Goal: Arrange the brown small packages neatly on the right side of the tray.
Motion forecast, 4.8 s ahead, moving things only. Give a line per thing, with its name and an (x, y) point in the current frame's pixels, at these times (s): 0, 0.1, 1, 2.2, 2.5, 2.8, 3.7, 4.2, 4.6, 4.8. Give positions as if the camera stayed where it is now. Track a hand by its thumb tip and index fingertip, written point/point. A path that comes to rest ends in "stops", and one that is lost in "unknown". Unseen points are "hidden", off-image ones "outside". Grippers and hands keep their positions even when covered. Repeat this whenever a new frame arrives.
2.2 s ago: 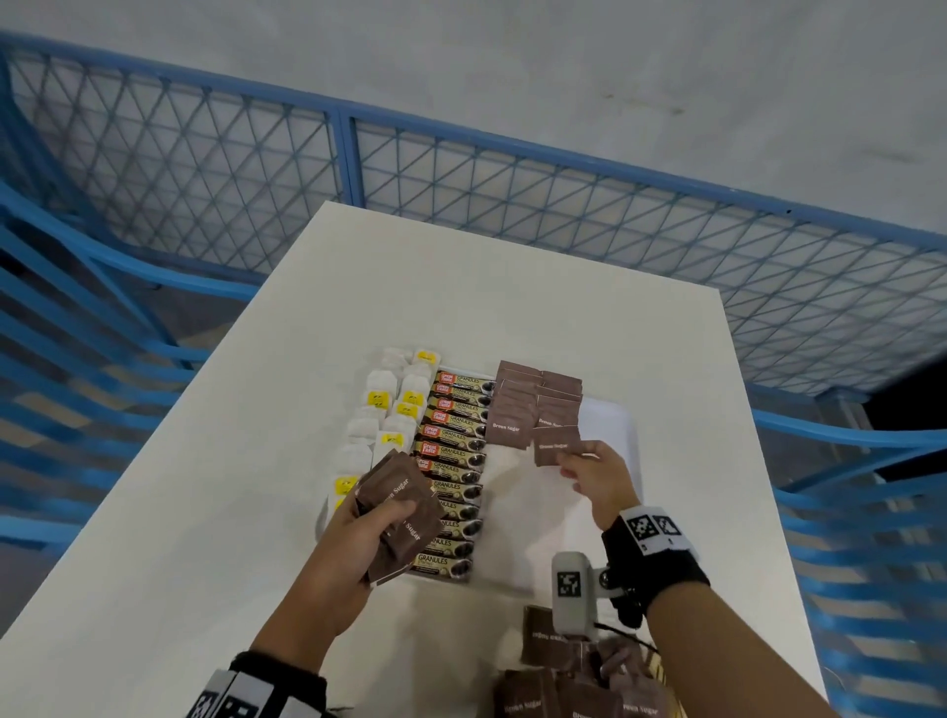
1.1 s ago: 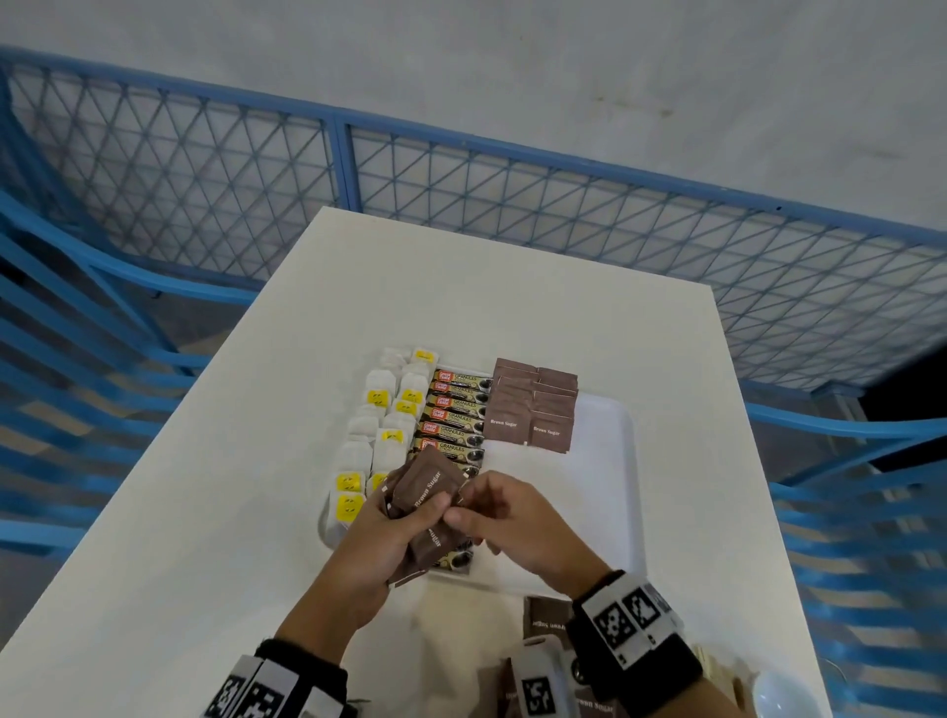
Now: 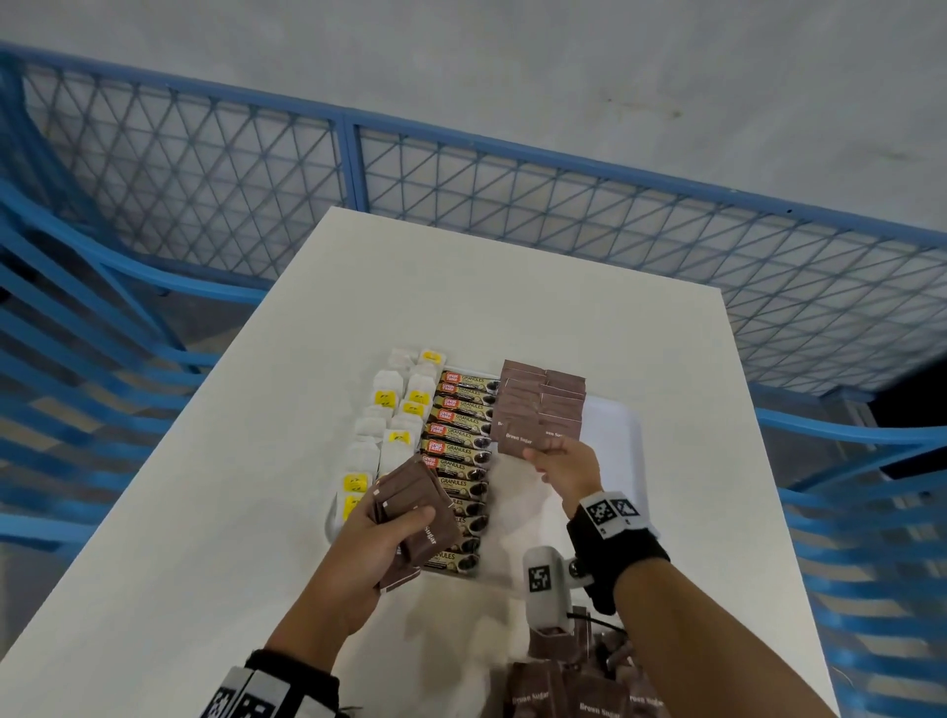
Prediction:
first stack of brown sugar packets: (416, 515) (414, 514) (418, 515) (421, 514) (430, 514) (433, 508) (426, 513) (427, 516) (431, 516) (437, 523)
brown sugar packet: hidden hidden (445, 526) (560, 444) stops
brown sugar packet: hidden hidden hidden (434, 510) (446, 506) (459, 512) (519, 448) stops
right hand: (523, 453)/(533, 451) (519, 447)/(530, 448) (451, 502)/(461, 504) (575, 454)/(579, 454) (565, 454)/(576, 450) (464, 478)/(474, 495) (532, 462)/(531, 460) (529, 454)/(541, 454) (460, 488)/(467, 506) (465, 508)/(475, 514)

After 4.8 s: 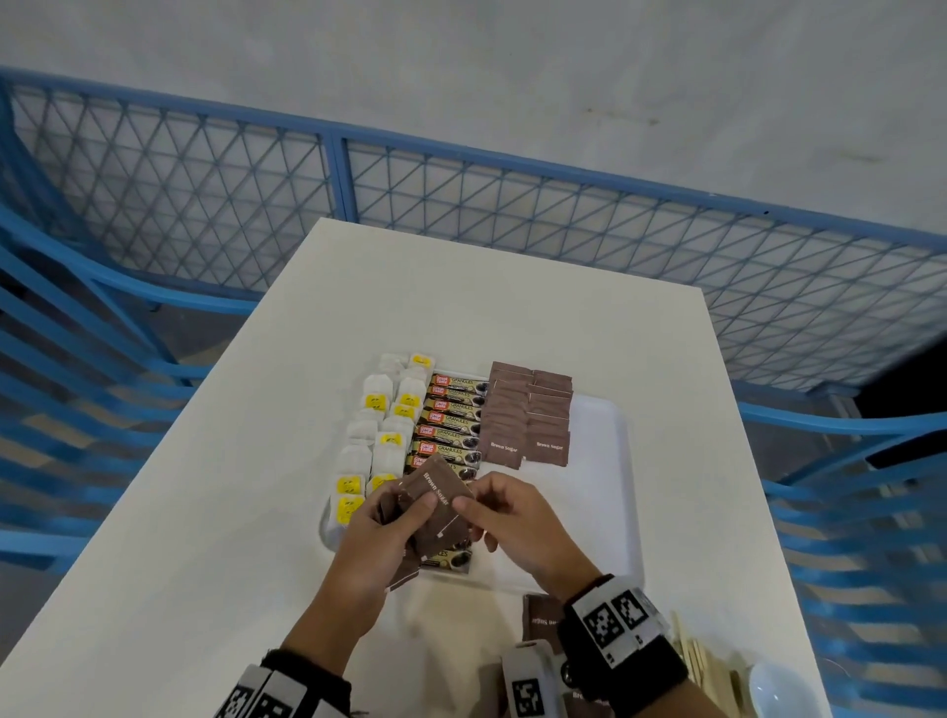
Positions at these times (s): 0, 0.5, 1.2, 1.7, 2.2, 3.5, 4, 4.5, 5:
first stack of brown sugar packets: (428, 518) (422, 526) (426, 522) (425, 522) (413, 533) (432, 529) (422, 521) (422, 517) (434, 532)
brown sugar packet: (436, 486) (531, 463) (546, 451) (546, 449) (546, 449) (546, 449) hidden hidden hidden
brown sugar packet: hidden (440, 513) (449, 507) (449, 503) (514, 464) (502, 456) stops
brown sugar packet: hidden hidden hidden hidden hidden (451, 505) (548, 461) stops
brown sugar packet: hidden hidden hidden hidden hidden hidden (428, 505) (432, 499) (450, 504)
left hand: (435, 499)/(432, 482) (429, 509)/(432, 483) (439, 503)/(435, 480) (436, 501)/(433, 483) (422, 517)/(431, 487) (438, 525)/(450, 497) (429, 508)/(432, 487) (431, 505)/(428, 488) (437, 493)/(444, 489)
right hand: (455, 503)/(465, 508) (535, 486)/(535, 470) (553, 458)/(575, 452) (449, 521)/(459, 519) (519, 479)/(522, 471) (454, 504)/(457, 491) (548, 472)/(553, 465) (548, 468)/(567, 466) (443, 514)/(453, 506)

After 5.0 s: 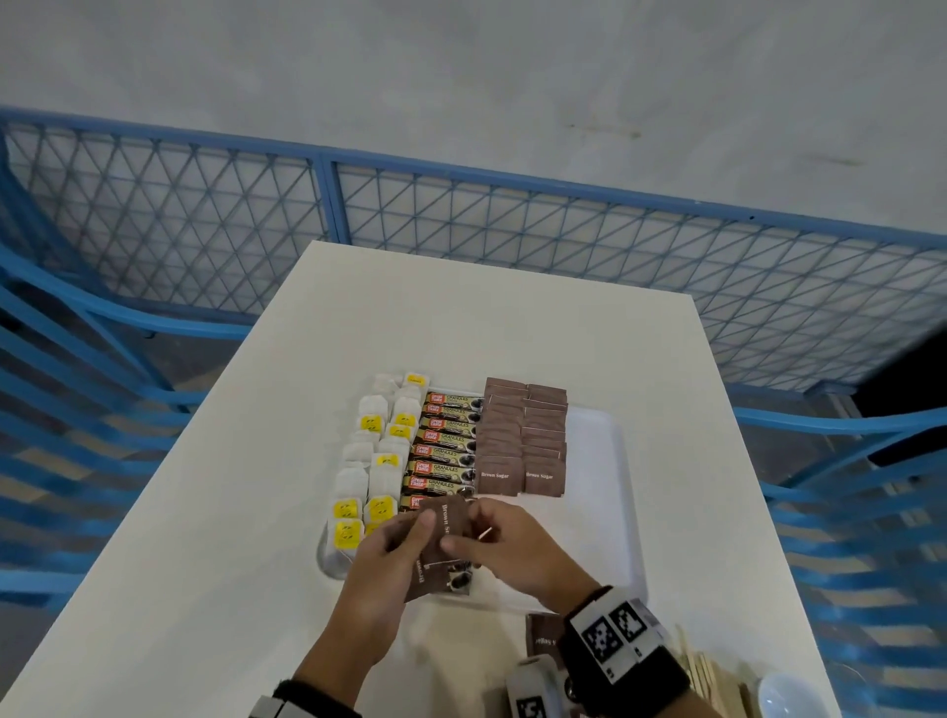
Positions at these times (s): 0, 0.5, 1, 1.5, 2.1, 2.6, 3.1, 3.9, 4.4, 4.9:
first stack of brown sugar packets: (432, 555) (441, 537) (503, 493) (504, 484) (497, 487) stops
brown sugar packet: (447, 526) (540, 483) (548, 482) (544, 487) stops
loose pile of brown sugar packets: (546, 644) (546, 644) (546, 644) (546, 644) outside outside outside outside outside outside
second stack of brown sugar packets: hidden hidden hidden hidden hidden hidden hidden hidden (499, 667) (513, 633)
left hand: (433, 515)/(441, 511) (442, 530)/(450, 506) (498, 489)/(509, 470) (503, 471)/(507, 459) (552, 644)/(565, 619) (541, 643)/(594, 615) (553, 647)/(551, 625) outside/(546, 637) (512, 684)/(519, 668) (510, 617)/(536, 583)
right hand: (440, 536)/(450, 528) (534, 495)/(525, 486) (553, 489)/(555, 481) (555, 483)/(572, 467) (615, 612)/(614, 605) (637, 662)/(622, 614) (638, 664)/(635, 653) outside outside (653, 685)/(653, 667)

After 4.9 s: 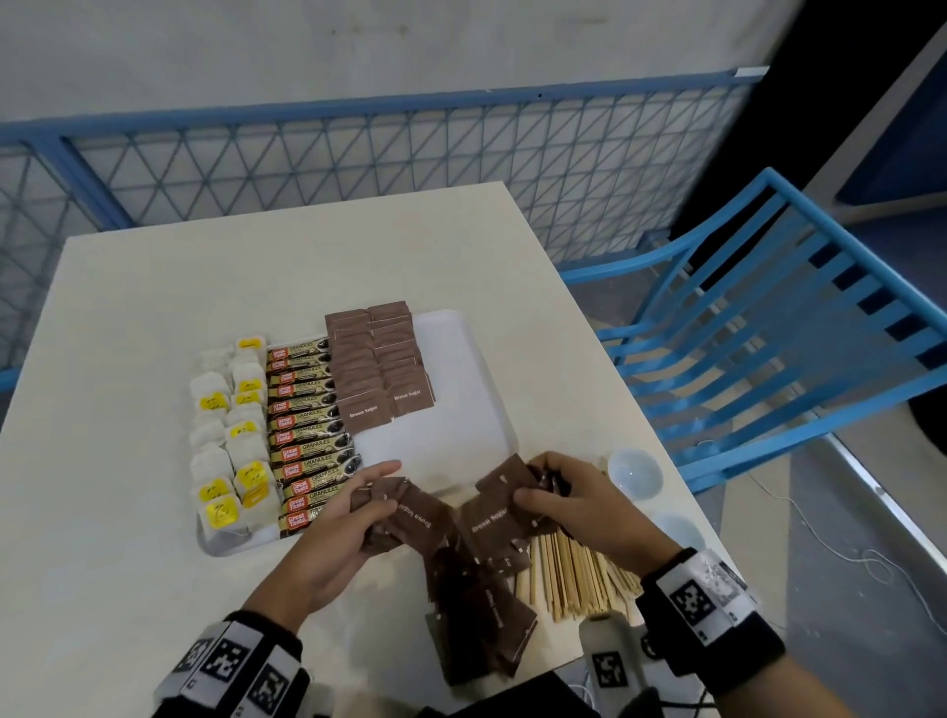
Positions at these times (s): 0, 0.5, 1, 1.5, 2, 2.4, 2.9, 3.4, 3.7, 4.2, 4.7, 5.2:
loose pile of brown sugar packets: (479, 610) (479, 610) (479, 610) (477, 571) (478, 560) (479, 556) (472, 552) stops
second stack of brown sugar packets: (402, 515) (430, 484) (430, 495) (299, 499) (287, 519) (298, 522) (356, 486) (344, 484) (346, 483) (305, 492) (192, 521) (197, 512)
brown sugar packet: hidden hidden hidden hidden hidden hidden hidden hidden (375, 457) (384, 462) (374, 435) (364, 418)
brown sugar packet: hidden hidden hidden hidden hidden hidden hidden hidden hidden (319, 496) (202, 511) (204, 501)
left hand: (396, 504)/(410, 467) (451, 483)/(465, 457) (441, 502)/(447, 447) (297, 496)/(303, 469) (287, 516)/(292, 487) (302, 520)/(307, 491) (349, 475)/(370, 451) (353, 465)/(353, 432) (352, 470)/(355, 430) (339, 481)/(316, 446) (216, 511)/(195, 472) (222, 501)/(201, 466)
right hand: (515, 494)/(513, 483) (436, 438)/(414, 440) (462, 424)/(444, 405) (486, 701)/(446, 614) (470, 615)/(440, 591) (472, 569)/(452, 562) (372, 475)/(379, 454) (338, 474)/(348, 451) (345, 475)/(348, 435) (391, 453)/(364, 417) (385, 429)/(385, 430) (382, 421)/(389, 419)

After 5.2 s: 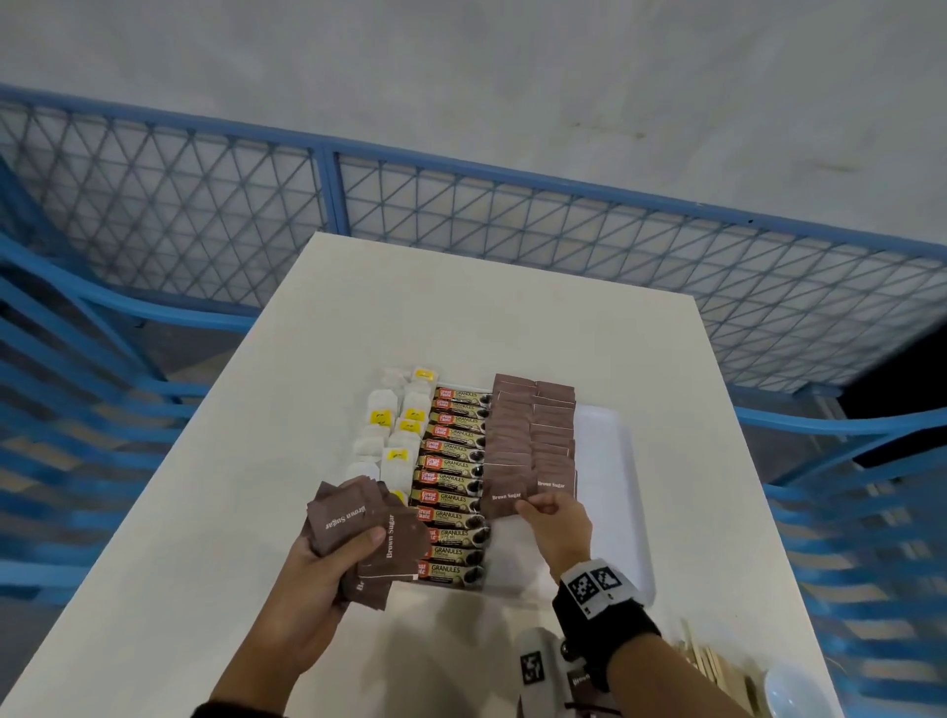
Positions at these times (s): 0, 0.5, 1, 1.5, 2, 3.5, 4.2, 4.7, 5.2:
second stack of brown sugar packets: (364, 537) (380, 542) (392, 544) (392, 545) (399, 543) (402, 547) (392, 539) stops
brown sugar packet: (394, 545) (409, 549) (431, 547) (465, 524) (558, 491) stops
brown sugar packet: hidden hidden hidden hidden hidden (463, 532) (518, 497) (508, 510) (506, 512)
left hand: (385, 536)/(381, 494) (409, 546)/(397, 500) (425, 564)/(422, 490) (435, 547)/(421, 499) (420, 554)/(415, 499) (430, 543)/(420, 497) (412, 536)/(399, 498) (405, 538)/(392, 500) (414, 539)/(399, 499)
right hand: (520, 501)/(526, 503) (519, 489)/(531, 492) (427, 554)/(448, 522) (483, 525)/(476, 525) (573, 506)/(573, 506) (459, 536)/(463, 521) (524, 512)/(511, 504) (513, 522)/(526, 519) (517, 499)/(530, 500)

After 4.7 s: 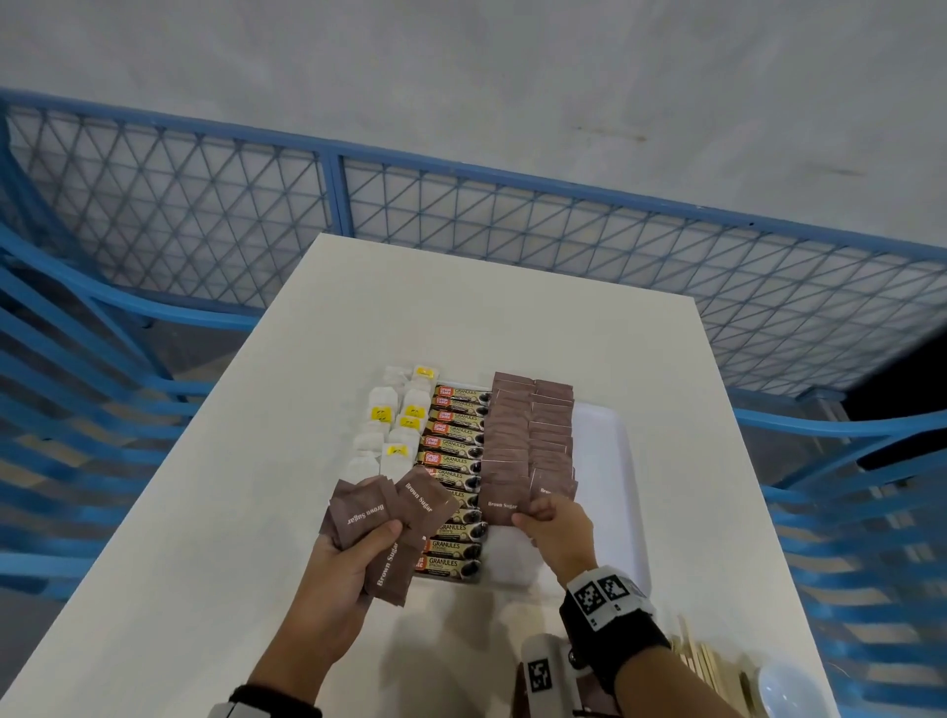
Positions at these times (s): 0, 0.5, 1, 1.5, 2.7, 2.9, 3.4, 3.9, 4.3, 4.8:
second stack of brown sugar packets: (385, 527) (391, 529) (387, 535) (387, 535) (401, 528) (400, 529) (399, 526) (413, 536) (399, 535) (399, 534)
brown sugar packet: (426, 499) (436, 503) (445, 504) (552, 493) (554, 497) (554, 497) (554, 497) (554, 497) (554, 497) hidden
brown sugar packet: hidden hidden hidden hidden hidden (438, 558) (475, 526) (476, 538) (540, 512) (550, 506)
left hand: (402, 528)/(390, 491) (411, 530)/(396, 490) (423, 532)/(405, 491) (414, 528)/(410, 490) (431, 517)/(425, 486) (429, 513)/(422, 482) (432, 524)/(430, 490) (454, 545)/(456, 514) (436, 531)/(440, 522) (417, 527)/(433, 499)
right hand: (511, 517)/(523, 514) (514, 493)/(527, 494) (444, 512)/(451, 512) (558, 512)/(561, 505) (442, 523)/(455, 556) (422, 561)/(436, 567) (488, 524)/(466, 521) (489, 549)/(497, 544) (554, 528)/(563, 523) (568, 520)/(574, 521)

